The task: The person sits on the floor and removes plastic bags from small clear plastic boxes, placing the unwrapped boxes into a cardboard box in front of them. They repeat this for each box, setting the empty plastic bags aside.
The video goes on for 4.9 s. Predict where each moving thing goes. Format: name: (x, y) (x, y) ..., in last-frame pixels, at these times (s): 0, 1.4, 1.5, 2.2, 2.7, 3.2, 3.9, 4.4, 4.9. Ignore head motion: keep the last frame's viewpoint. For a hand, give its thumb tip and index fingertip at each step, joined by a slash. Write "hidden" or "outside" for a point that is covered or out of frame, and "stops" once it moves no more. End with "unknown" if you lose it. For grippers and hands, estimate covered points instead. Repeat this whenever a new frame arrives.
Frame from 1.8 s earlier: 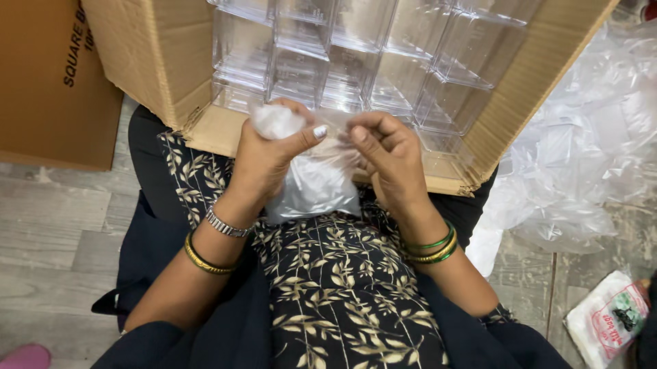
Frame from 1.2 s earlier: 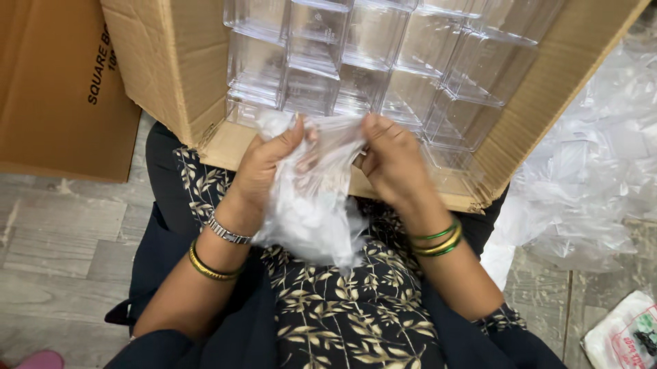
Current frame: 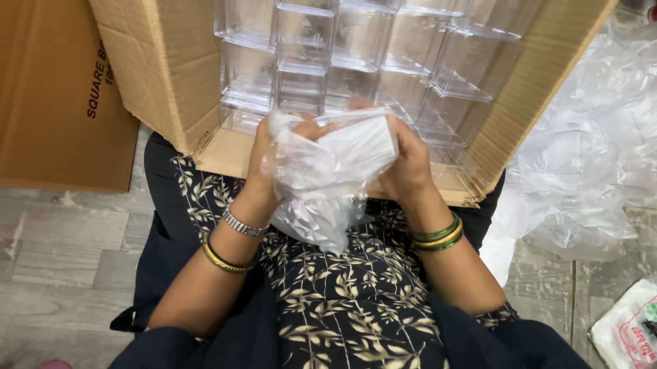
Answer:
bunch of thin plastic bags: (308, 203) (342, 212) (353, 213) (375, 224) (355, 171) (336, 4) outside (240, 47) (210, 133)
thin clear plastic bag: (339, 154) (427, 274) (422, 278) (438, 274) (557, 181) hidden hidden hidden hidden
clear square plastic box: (354, 146) (427, 280) (422, 280) (441, 276) (555, 181) hidden hidden hidden hidden
left hand: (322, 131)/(315, 130) (368, 165)/(372, 164) (373, 155)/(374, 171) (427, 197)/(419, 201) (403, 98)/(389, 103) outside outside unknown
right hand: (388, 121)/(363, 104) (424, 220)/(384, 222) (428, 224)/(386, 225) (456, 242)/(424, 235) (600, 173)/(584, 182) outside outside unknown

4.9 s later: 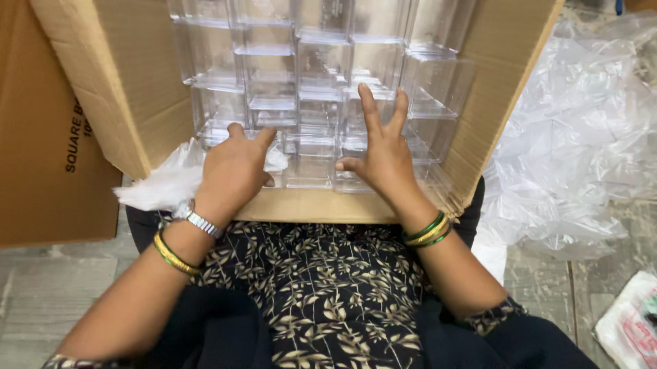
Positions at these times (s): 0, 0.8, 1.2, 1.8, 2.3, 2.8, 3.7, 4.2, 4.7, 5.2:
bunch of thin plastic bags: (180, 179) (167, 75) (157, 110) (164, 115) (166, 149) (316, 237) (324, 250) (320, 254) (321, 217) (333, 130)
thin clear plastic bag: hidden hidden hidden hidden hidden hidden (335, 209) (343, 213) (372, 168) (364, 59)
clear square plastic box: hidden hidden hidden hidden hidden hidden hidden (364, 125) (364, 125) (364, 73)
left hand: (268, 178)/(272, 128) (229, 7)/outside (202, 30)/(179, 4) (254, 78)/(250, 43) (274, 113)/(271, 77) (282, 185)/(300, 142) (326, 208)/(316, 175) (322, 189)/(312, 181) (327, 119)/(332, 138) (340, 20)/(326, 21)
right hand: (340, 167)/(364, 83) (382, 62)/(397, 19) (428, 79)/(432, 39) (350, 56)/(353, 9) (367, 84)/(381, 62) (333, 192)/(335, 186) (344, 194)/(345, 187) (369, 183)/(375, 173) (450, 122)/(432, 131) (402, 37)/(395, 16)

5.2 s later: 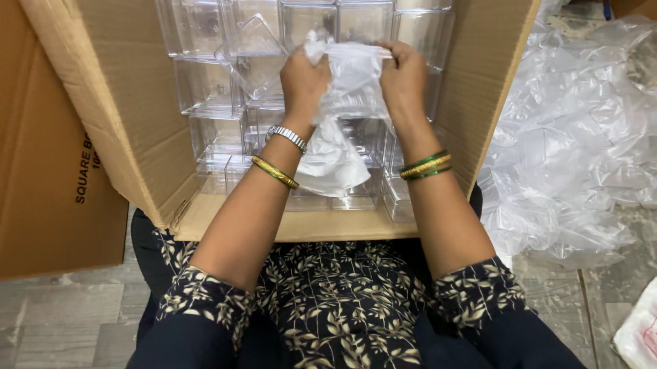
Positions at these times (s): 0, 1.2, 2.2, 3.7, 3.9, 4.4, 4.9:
bunch of thin plastic bags: (328, 149) (323, 282) (336, 261) (309, 209) (315, 204) (312, 238) (309, 279)
thin clear plastic bag: (354, 80) (390, 310) hidden hidden hidden hidden hidden
clear square plastic box: (357, 92) (387, 307) hidden hidden hidden hidden hidden
thin clear plastic bag: hidden hidden hidden (350, 151) (346, 139) (360, 186) (364, 261)
clear square plastic box: hidden hidden hidden (355, 158) (355, 158) (366, 183) (369, 256)
left hand: (328, 46)/(316, 47) (382, 231)/(374, 233) (293, 210)/(340, 176) (323, 140)/(316, 140) (320, 133)/(313, 124) (331, 168)/(332, 172) (351, 213)/(350, 205)
right hand: (390, 57)/(382, 38) (409, 289)/(368, 260) (354, 221)/(358, 213) (386, 126)/(387, 113) (371, 119)/(364, 104) (397, 166)/(388, 135) (393, 230)/(368, 206)

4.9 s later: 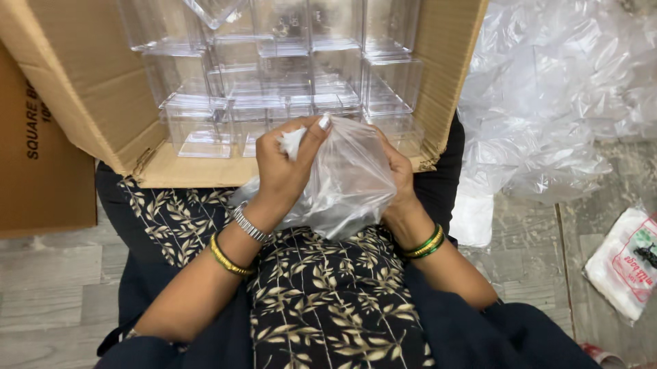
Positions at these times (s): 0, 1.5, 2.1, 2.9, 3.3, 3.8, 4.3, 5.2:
bunch of thin plastic bags: (287, 195) (251, 208) (255, 201) (278, 205) (276, 205) (274, 208) (269, 190) (278, 183)
clear square plastic box: hidden (290, 127) (293, 137) (295, 155) (293, 155) (300, 154) (318, 111) hidden
clear plastic box lid: hidden (336, 133) (332, 124) (320, 132) (311, 134) (311, 147) (316, 104) hidden
left hand: (325, 121)/(326, 118) (263, 148)/(259, 157) (266, 126)/(274, 136) (283, 128)/(286, 118) (283, 132)/(288, 124) (287, 136)/(286, 120) (275, 122)/(258, 97) (269, 138)/(255, 109)
right hand: (371, 142)/(347, 126) (321, 156)/(322, 140) (338, 118)/(331, 93) (317, 149)/(326, 99) (310, 160)/(317, 89) (307, 170)/(308, 106) (298, 140)/(322, 79) (314, 139)/(309, 129)

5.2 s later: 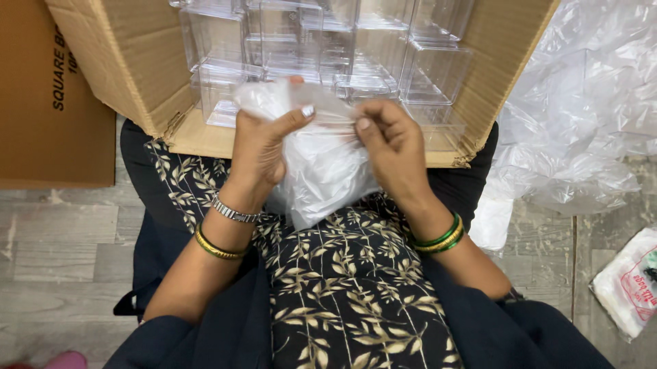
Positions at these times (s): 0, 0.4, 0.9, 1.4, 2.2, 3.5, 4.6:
bunch of thin plastic bags: (313, 164) (314, 177) (319, 184) (315, 186) (334, 183) (324, 171) (287, 162)
thin clear plastic bag: (334, 123) (345, 153) (357, 167) (363, 154) (358, 129) (597, 93) hidden
left hand: (310, 115)/(298, 83) (325, 123)/(317, 116) (331, 120)/(331, 122) (332, 124)/(325, 119) (323, 91)/(321, 84) (338, 104)/(333, 123) (250, 58)/(278, 48)
right hand: (356, 121)/(352, 110) (370, 116)/(372, 111) (395, 115)/(384, 126) (402, 104)/(412, 91) (406, 97)/(402, 74) (617, 108)/(623, 105) (373, 57)/(369, 51)

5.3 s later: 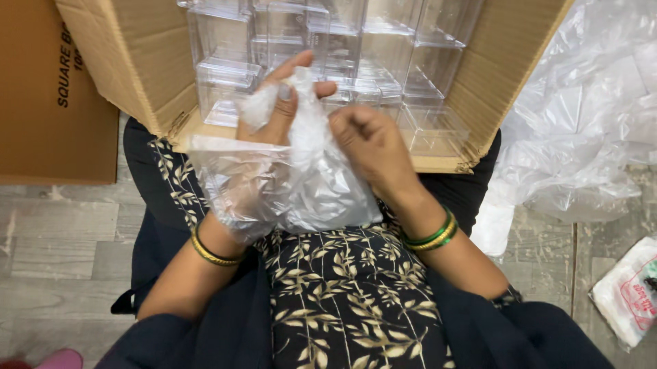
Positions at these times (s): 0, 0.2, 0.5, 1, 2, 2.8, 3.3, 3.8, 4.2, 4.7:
bunch of thin plastic bags: (320, 169) (329, 169) (333, 186) (327, 196) (318, 180) (331, 206) (357, 162) (349, 162) (321, 161) (312, 163)
thin clear plastic bag: (238, 187) (288, 200) (281, 207) (291, 190) (335, 82) (394, 200) (590, 105) hidden hidden hidden
clear square plastic box: hidden hidden hidden hidden (352, 104) (398, 201) (590, 107) hidden hidden hidden
left hand: (293, 90)/(305, 62) (305, 92)/(315, 61) (329, 131)/(320, 96) (326, 136)/(316, 131) (326, 105)/(321, 87) (366, 136)/(368, 147) (353, 120)/(348, 86) (343, 120)/(335, 79) (322, 125)/(307, 89) (309, 127)/(288, 103)
right hand: (334, 123)/(329, 125) (345, 119)/(338, 111) (352, 124)/(349, 116) (365, 134)/(363, 122) (390, 115)/(380, 89) (407, 168)/(391, 159) (615, 110)/(627, 110) unknown

